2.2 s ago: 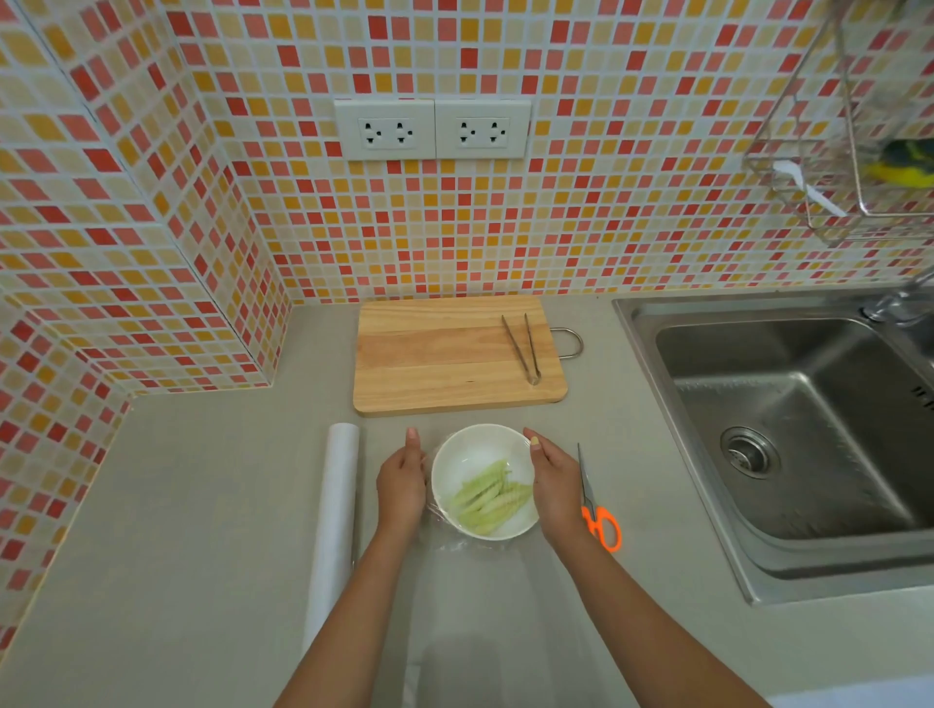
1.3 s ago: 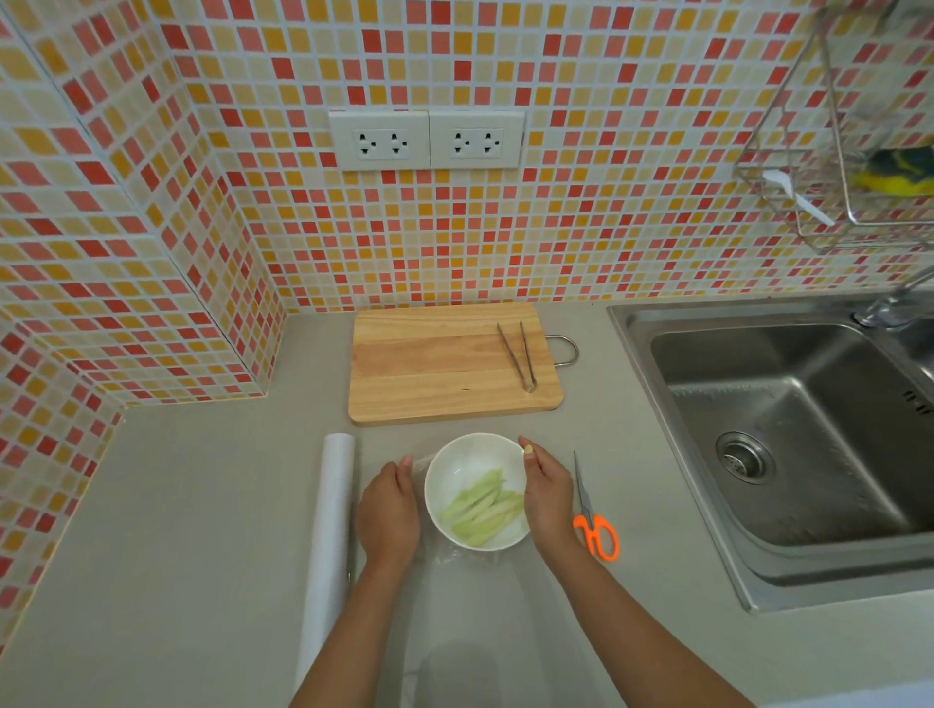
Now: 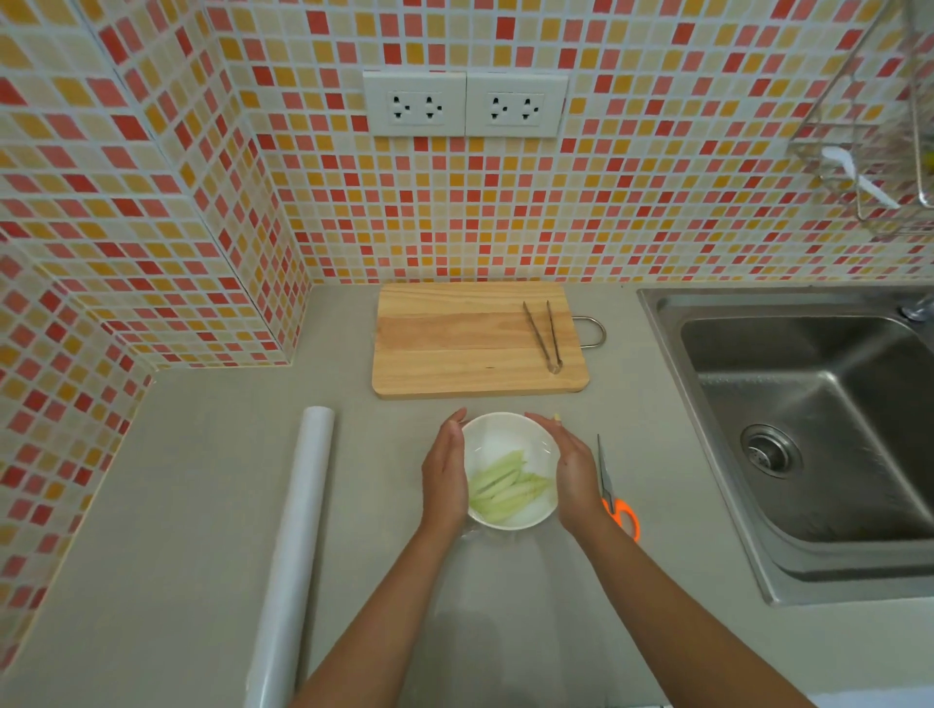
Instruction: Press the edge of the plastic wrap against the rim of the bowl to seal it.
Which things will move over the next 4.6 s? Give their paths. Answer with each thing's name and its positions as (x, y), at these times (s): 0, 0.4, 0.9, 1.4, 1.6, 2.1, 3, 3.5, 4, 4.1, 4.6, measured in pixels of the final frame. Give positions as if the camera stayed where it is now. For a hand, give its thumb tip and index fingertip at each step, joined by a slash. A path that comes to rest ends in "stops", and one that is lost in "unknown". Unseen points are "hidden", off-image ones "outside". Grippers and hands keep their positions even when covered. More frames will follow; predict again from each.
white bowl of cucumber sticks: (509, 470) (498, 467) (493, 466) (490, 464) (487, 466) (485, 467) (491, 470) (486, 474) (496, 472) stops
white roll of plastic wrap: (295, 540) (261, 547) stops
clear plastic wrap sheet: (508, 474) (497, 472) (493, 469) (490, 467) (487, 469) (485, 470) (490, 474) stops
left hand: (453, 422)/(470, 409) (424, 415)/(438, 404) (430, 395)/(466, 396) (419, 406)/(455, 395) (399, 411)/(422, 400) (410, 432)/(431, 416) (424, 413)/(463, 423) (391, 451)/(421, 427) (406, 406)/(459, 402) (420, 402)/(460, 409) (443, 443)/(446, 470)
right hand: (544, 422)/(524, 417) (540, 408)/(526, 405) (542, 423)/(510, 426) (533, 423)/(516, 413) (541, 418)/(521, 417) (540, 411)/(506, 412) (530, 406)/(493, 434) (514, 410)/(487, 420) (537, 432)/(513, 425) stops

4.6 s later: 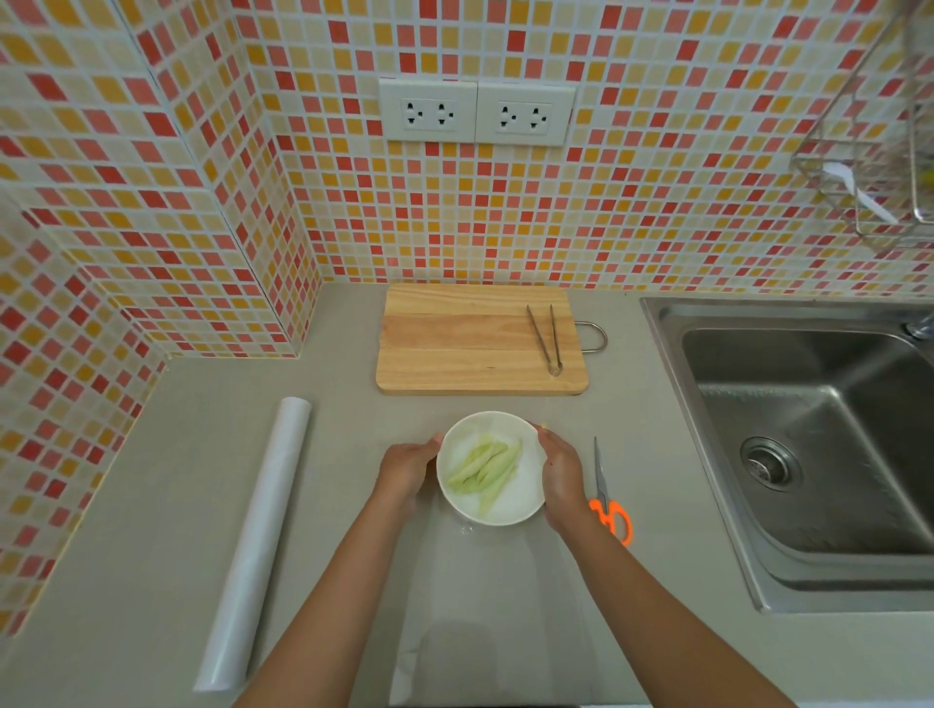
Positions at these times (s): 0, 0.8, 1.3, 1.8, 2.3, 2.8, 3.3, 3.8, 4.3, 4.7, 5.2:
left hand: (442, 437)/(444, 464) (441, 433)/(454, 463) (450, 465)/(461, 470) (441, 458)/(455, 464) (427, 409)/(436, 441) (431, 405)/(442, 454) (431, 422)/(425, 454) (437, 436)/(433, 434) (430, 444)/(436, 426) (402, 423)/(423, 403) (390, 413)/(440, 409)
right hand: (539, 436)/(517, 424) (538, 434)/(516, 425) (537, 431)/(517, 427) (540, 424)/(518, 416) (539, 424)/(516, 414) (535, 430)/(512, 422) (535, 429)/(514, 421) (537, 432)/(516, 421) (543, 431)/(517, 432) (530, 414)/(504, 413) (540, 441)/(523, 429)

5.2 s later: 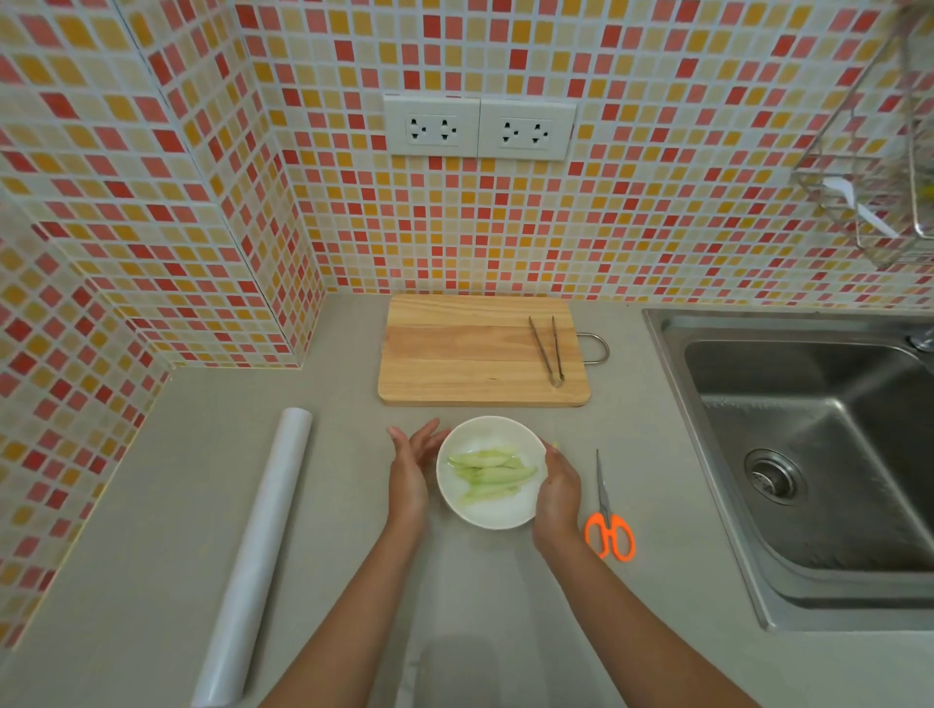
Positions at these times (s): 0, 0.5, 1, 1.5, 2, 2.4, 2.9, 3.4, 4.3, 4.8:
left hand: (392, 425)/(441, 420) (406, 424)/(434, 422) (412, 407)/(443, 418) (409, 454)/(422, 435) (412, 413)/(438, 404) (416, 410)/(443, 401) (430, 406)/(455, 401) (425, 407)/(457, 409) (412, 415)/(442, 415) (410, 417)/(443, 417)
right hand: (542, 453)/(525, 442) (546, 464)/(531, 456) (537, 452)/(522, 454) (527, 434)/(500, 439) (514, 408)/(494, 412) (513, 403)/(492, 428) (477, 417)/(473, 417) (495, 414)/(484, 418) (507, 391)/(474, 418) (518, 396)/(481, 424)

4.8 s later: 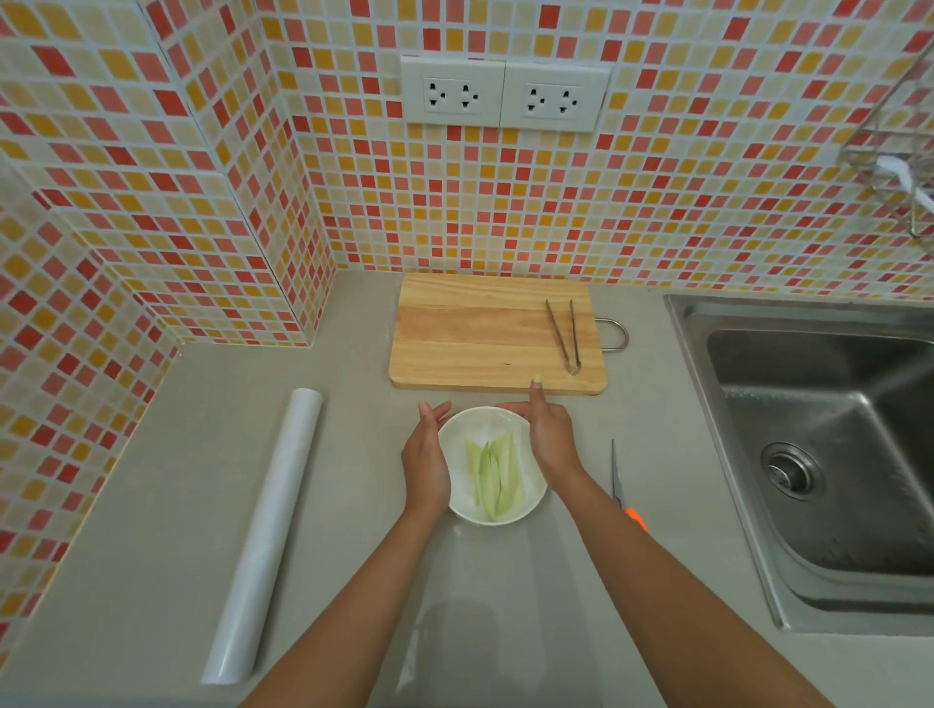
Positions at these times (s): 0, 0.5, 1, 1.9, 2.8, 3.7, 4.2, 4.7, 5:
white bowl of cucumber sticks: (492, 466) (495, 462) (494, 460) (497, 451) (494, 448) (503, 425) (501, 426) stops
clear plastic wrap sheet: (492, 466) (495, 462) (494, 460) (497, 451) (494, 448) (503, 425) (501, 426) stops
left hand: (422, 402)/(455, 402) (428, 391)/(465, 395) (394, 447)/(436, 426) (404, 430)/(447, 412) (416, 449)/(450, 424) (452, 386)/(478, 382) (448, 386)/(468, 377) (444, 398)/(461, 384) (445, 396)/(466, 387)
right hand: (534, 383)/(494, 411) (528, 391)/(496, 402) (529, 420)/(515, 414) (551, 413)/(521, 412) (544, 433)/(526, 424) (545, 400)/(529, 391) (546, 400)/(528, 384) (552, 404)/(534, 389) (550, 408)/(532, 393)

